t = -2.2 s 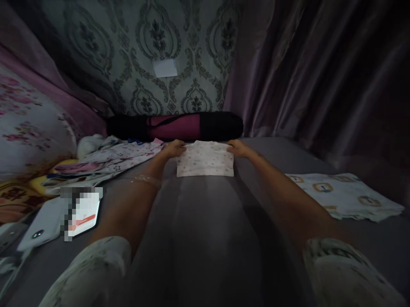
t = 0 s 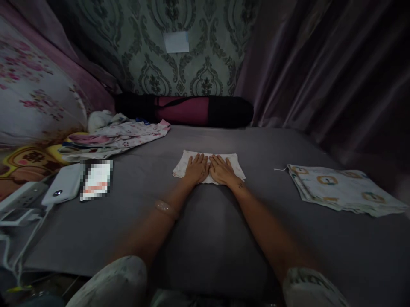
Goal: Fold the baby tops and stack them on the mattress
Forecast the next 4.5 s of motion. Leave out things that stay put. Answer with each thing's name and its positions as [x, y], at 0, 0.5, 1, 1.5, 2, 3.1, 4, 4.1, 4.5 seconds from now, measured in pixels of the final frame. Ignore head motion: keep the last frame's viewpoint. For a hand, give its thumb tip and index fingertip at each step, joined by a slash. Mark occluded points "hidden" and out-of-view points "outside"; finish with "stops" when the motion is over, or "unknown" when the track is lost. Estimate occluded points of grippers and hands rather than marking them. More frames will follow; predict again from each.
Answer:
left hand: [208, 165]/[207, 158] [207, 159]/[205, 152] [207, 161]/[206, 155] [210, 166]/[209, 159] [202, 162]/[196, 155] [194, 160]/[192, 155] [193, 155]/[193, 148] [192, 154]/[192, 148] [181, 150]/[182, 147]
right hand: [211, 167]/[210, 158] [211, 163]/[209, 154] [210, 164]/[208, 155] [212, 166]/[211, 158] [218, 163]/[220, 156] [226, 162]/[228, 156] [217, 160]/[220, 153] [214, 160]/[218, 154] [210, 163]/[214, 156]

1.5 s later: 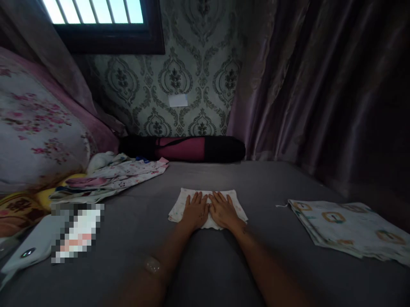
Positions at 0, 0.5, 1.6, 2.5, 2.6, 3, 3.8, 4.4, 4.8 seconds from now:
left hand: [207, 205]/[206, 196] [199, 200]/[193, 193] [191, 199]/[188, 192] [190, 193]/[190, 186] [189, 193]/[189, 185] [178, 188]/[179, 185] [173, 190]/[171, 186] [169, 190]/[169, 186] [166, 190]/[166, 186]
right hand: [210, 205]/[209, 195] [216, 202]/[218, 193] [224, 200]/[226, 192] [215, 198]/[218, 190] [211, 198]/[215, 190] [207, 201]/[212, 193] [192, 201]/[197, 193] [182, 200]/[188, 191] [179, 196]/[184, 189]

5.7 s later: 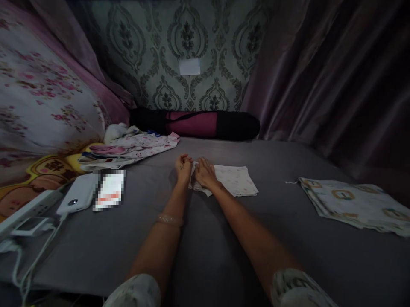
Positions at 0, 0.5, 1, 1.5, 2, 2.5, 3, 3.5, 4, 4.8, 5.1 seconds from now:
left hand: [186, 159]/[187, 155] [189, 161]/[190, 157] [198, 163]/[200, 158] [210, 174]/[210, 169] [216, 176]/[215, 169] [214, 174]/[212, 167] [208, 173]/[205, 168] [201, 170]/[201, 162] [198, 168]/[197, 160] [186, 162]/[186, 157] [184, 162]/[184, 157]
right hand: [197, 168]/[198, 160] [195, 177]/[197, 168] [212, 170]/[212, 163] unknown

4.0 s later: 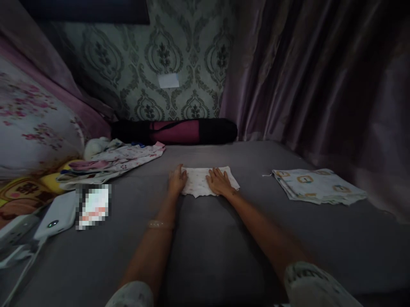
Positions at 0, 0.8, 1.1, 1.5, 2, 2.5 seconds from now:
left hand: [185, 170]/[183, 163] [173, 166]/[172, 162] [170, 167]/[170, 162] [170, 167]/[169, 162] [167, 167]/[167, 162] [181, 166]/[183, 161]
right hand: [206, 174]/[209, 168] [190, 177]/[194, 169] [187, 174]/[191, 168] [180, 176]/[184, 169] [174, 173]/[178, 167] [194, 168]/[195, 161]

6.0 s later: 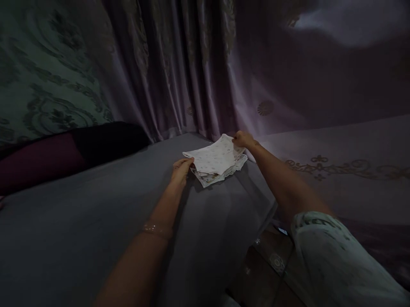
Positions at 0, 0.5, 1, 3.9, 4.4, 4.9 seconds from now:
white baby top with tiny print: [214, 157] [219, 158] [216, 162] [162, 180] stops
left hand: [195, 158]/[194, 162] [202, 164]/[200, 171] unknown

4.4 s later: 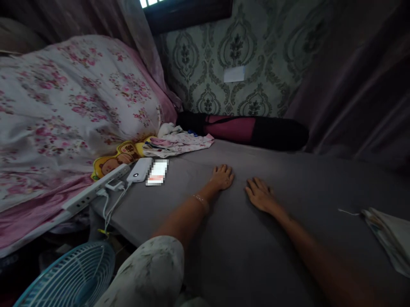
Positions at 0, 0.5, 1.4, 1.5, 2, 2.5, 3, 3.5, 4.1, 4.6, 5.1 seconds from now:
pink and white patterned baby top: [188, 142] [188, 142] [188, 142] [190, 141] [200, 146] [224, 160] [235, 166] [273, 170] [262, 198] [265, 194] [265, 192]
left hand: [235, 175]/[231, 169] [214, 159]/[215, 159] [177, 138]/[175, 137] [179, 134]/[179, 133] [221, 150]/[222, 152] [257, 178]/[258, 181] [240, 182]/[244, 179] [254, 164]/[250, 161] [262, 182]/[258, 184] [254, 167]/[250, 178] [249, 179]/[245, 176]
right hand: [248, 187]/[248, 182] [245, 188]/[246, 182] [245, 188]/[246, 181] [245, 189]/[246, 181] [246, 189]/[246, 182] [256, 182]/[257, 169] [270, 176]/[272, 178] [310, 165]/[318, 167] [289, 196]/[288, 197] [276, 182]/[273, 183] [281, 180]/[280, 187]

